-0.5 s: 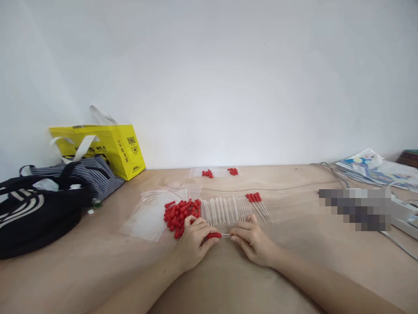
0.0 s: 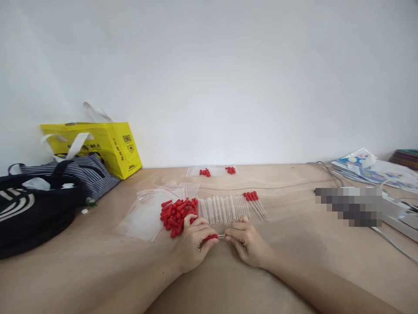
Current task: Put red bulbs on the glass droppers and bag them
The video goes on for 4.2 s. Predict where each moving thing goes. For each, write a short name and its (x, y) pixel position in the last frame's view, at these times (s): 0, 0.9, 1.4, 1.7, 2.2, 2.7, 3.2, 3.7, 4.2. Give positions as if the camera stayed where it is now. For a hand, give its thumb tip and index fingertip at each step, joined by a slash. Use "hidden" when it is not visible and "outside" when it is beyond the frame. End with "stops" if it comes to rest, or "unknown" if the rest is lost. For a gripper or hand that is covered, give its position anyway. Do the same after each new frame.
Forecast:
red rubber bulb: (212, 237) (245, 193) (248, 193) stops
clear glass dropper tube: (224, 236) (251, 204) (254, 205) (255, 205) hidden hidden hidden hidden hidden
red rubber bulb: hidden hidden hidden hidden hidden hidden (192, 210) (206, 226) (210, 230)
clear glass dropper tube: hidden hidden hidden hidden hidden hidden (245, 213) (227, 224) (225, 228)
left hand: (216, 239)/(217, 243) (203, 226)/(205, 219) (203, 226)/(206, 223) (201, 225)/(204, 222) (192, 220)/(191, 214) (190, 213)/(187, 213) (194, 209)/(191, 213) (199, 234)/(215, 226) (209, 232)/(206, 233)
right hand: (229, 237)/(228, 245) (252, 204)/(248, 203) (254, 203)/(250, 200) (254, 204)/(252, 200) (248, 206)/(250, 208) (249, 208)/(251, 214) (244, 209)/(247, 213) (237, 227)/(233, 229) (234, 229)/(228, 230)

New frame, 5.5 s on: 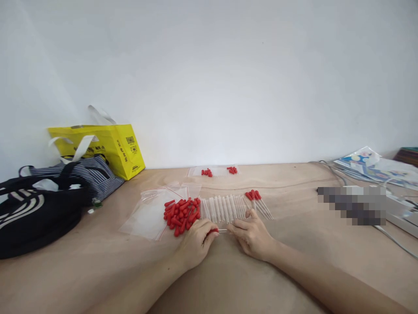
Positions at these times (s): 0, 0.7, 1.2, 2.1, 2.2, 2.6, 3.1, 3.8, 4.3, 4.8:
red rubber bulb: (214, 231) (216, 229) (218, 229) (245, 192) (246, 194) stops
clear glass dropper tube: (225, 230) (226, 229) (227, 230) (252, 202) (253, 202) hidden hidden hidden hidden hidden
red rubber bulb: hidden hidden hidden hidden hidden hidden hidden (191, 212) (212, 223) (213, 223)
clear glass dropper tube: hidden hidden hidden hidden hidden hidden hidden hidden (231, 218) (224, 224)
left hand: (217, 232)/(218, 237) (219, 229)/(223, 226) (219, 229)/(223, 229) (202, 219)/(204, 213) (202, 219)/(203, 214) (199, 219)/(201, 215) (198, 214)/(197, 211) (196, 213)/(191, 218) (213, 224)/(215, 221) (214, 224)/(217, 225)
right hand: (238, 231)/(229, 233) (231, 229)/(229, 231) (234, 228)/(229, 230) (249, 197)/(250, 199) (249, 198)/(250, 199) (253, 204)/(251, 204) (250, 203)/(251, 204) (249, 202)/(253, 205) (241, 220)/(234, 217) (234, 229)/(225, 226)

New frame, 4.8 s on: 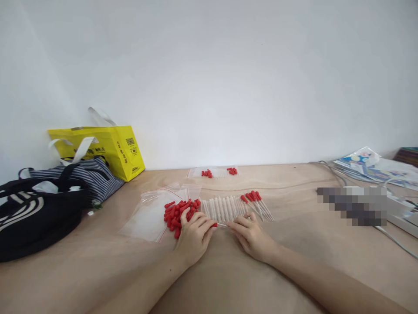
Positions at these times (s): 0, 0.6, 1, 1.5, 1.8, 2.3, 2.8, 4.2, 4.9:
red rubber bulb: (214, 225) (215, 231) (215, 232) (216, 234) (215, 232) (215, 230) (246, 194) stops
clear glass dropper tube: (225, 226) (225, 231) (225, 232) (224, 234) (225, 232) (223, 230) (253, 205) hidden hidden
red rubber bulb: hidden hidden hidden hidden hidden hidden hidden (193, 219) (214, 230)
clear glass dropper tube: hidden hidden hidden hidden hidden hidden hidden (245, 210) (228, 227)
left hand: (214, 226)/(218, 226) (217, 230)/(220, 234) (218, 233)/(220, 236) (219, 233)/(221, 238) (220, 234)/(219, 237) (219, 230)/(222, 230) (204, 220)/(206, 218) (197, 221)/(192, 224) (211, 233)/(218, 229)
right hand: (235, 230)/(225, 227) (238, 232)/(231, 235) (235, 233)/(229, 237) (231, 234)/(226, 238) (230, 233)/(225, 236) (229, 233)/(225, 234) (253, 201)/(252, 206) (250, 212)/(251, 216) (238, 231)/(227, 228)

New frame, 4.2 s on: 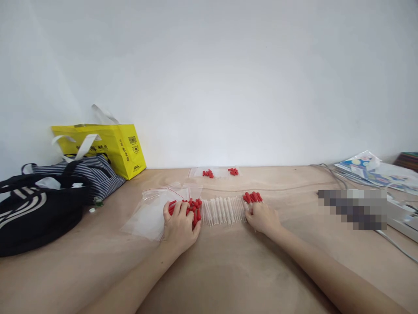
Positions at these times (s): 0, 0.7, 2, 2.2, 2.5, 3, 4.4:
red rubber bulb: (194, 218) (216, 229) (219, 238) (219, 238) (215, 236) (216, 231) (247, 198)
clear glass dropper tube: (246, 210) (229, 227) (228, 238) (227, 238) (227, 235) (226, 232) (251, 207)
left hand: (198, 220)/(193, 223) (213, 232)/(220, 228) (221, 238)/(222, 243) (221, 238)/(222, 242) (218, 236)/(218, 238) (217, 232)/(221, 232) (201, 222)/(195, 218)
right hand: (251, 212)/(252, 216) (239, 231)/(228, 227) (236, 240)/(228, 243) (233, 237)/(227, 242) (236, 233)/(231, 236) (232, 233)/(232, 237) (247, 206)/(250, 209)

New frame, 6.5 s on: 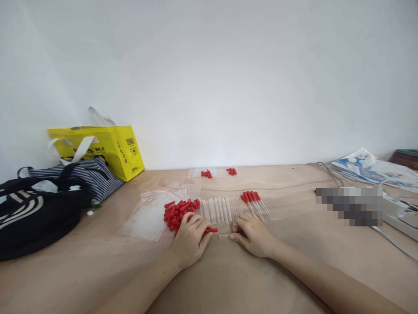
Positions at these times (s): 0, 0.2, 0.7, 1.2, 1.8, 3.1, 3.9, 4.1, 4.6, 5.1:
red rubber bulb: (212, 230) (212, 229) (214, 227) (215, 234) (216, 238) (232, 198) (241, 197) stops
clear glass dropper tube: (227, 235) (227, 233) (226, 227) (225, 234) (224, 237) (243, 204) (244, 205) (244, 205) hidden hidden
left hand: (211, 232)/(212, 232) (210, 230)/(216, 227) (212, 229)/(218, 228) (216, 233)/(218, 238) (219, 237)/(221, 243) (205, 224)/(205, 210) (201, 227)/(194, 223) (198, 228)/(192, 225) (189, 228)/(187, 224) (192, 218)/(189, 221)
right hand: (232, 235)/(236, 235) (234, 230)/(236, 233) (233, 228)/(232, 233) (232, 235)/(232, 241) (230, 237)/(228, 243) (250, 209)/(246, 211) (247, 208)/(244, 205) (247, 207)/(244, 205) (245, 206)/(244, 208) (245, 206)/(246, 209)

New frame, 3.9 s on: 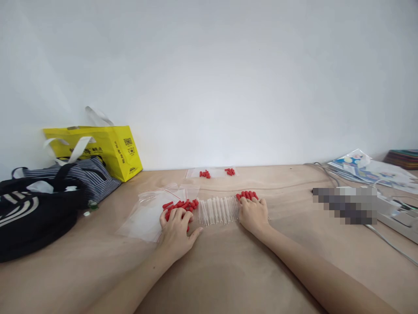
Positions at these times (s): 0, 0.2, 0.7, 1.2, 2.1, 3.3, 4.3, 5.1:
red rubber bulb: hidden hidden (185, 227) (188, 220) (210, 233) (211, 229) (213, 232) (212, 232)
clear glass dropper tube: hidden hidden hidden (237, 212) (230, 225) (223, 229) stops
left hand: (199, 228)/(192, 224) (196, 228)/(190, 225) (187, 228)/(185, 225) (190, 219)/(187, 222) (209, 238)/(210, 233) (210, 230)/(211, 232) (214, 232)/(217, 237) (216, 232)/(216, 235)
right hand: (245, 208)/(242, 205) (245, 207)/(242, 205) (242, 206)/(242, 208) (243, 206)/(244, 209) (237, 224)/(239, 226) (231, 230)/(225, 232) (234, 234)/(224, 234) (233, 232)/(223, 229)

